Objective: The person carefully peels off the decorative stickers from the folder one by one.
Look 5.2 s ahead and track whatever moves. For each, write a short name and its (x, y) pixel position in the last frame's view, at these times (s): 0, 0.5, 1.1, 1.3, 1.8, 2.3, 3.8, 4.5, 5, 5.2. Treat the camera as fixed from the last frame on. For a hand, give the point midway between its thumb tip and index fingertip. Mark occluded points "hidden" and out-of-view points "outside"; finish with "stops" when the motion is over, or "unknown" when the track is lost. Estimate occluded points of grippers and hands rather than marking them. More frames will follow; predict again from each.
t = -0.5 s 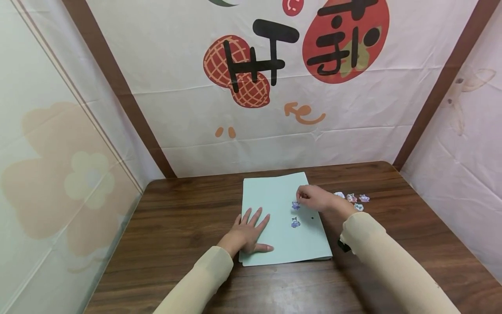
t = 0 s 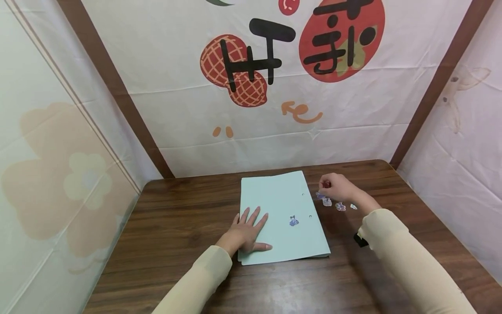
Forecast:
right hand: (310, 191) (317, 190) (317, 192) (317, 192) (316, 192) (317, 193) (281, 216) stops

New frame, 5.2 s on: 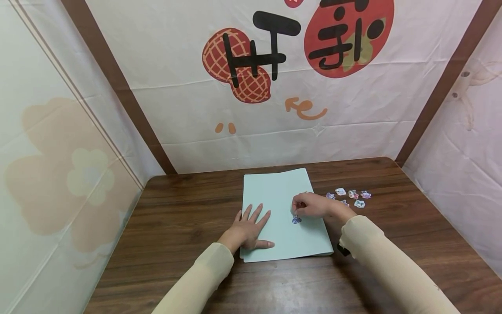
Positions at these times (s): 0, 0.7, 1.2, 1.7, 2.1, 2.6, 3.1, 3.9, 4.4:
small purple cartoon sticker: (296, 219) (297, 218) (297, 218) (296, 219) (297, 218) (300, 211) (311, 202) (341, 200) hidden
right hand: (285, 211) (287, 209) (290, 207) (288, 210) (289, 210) (293, 203) (308, 196) (335, 191) unknown

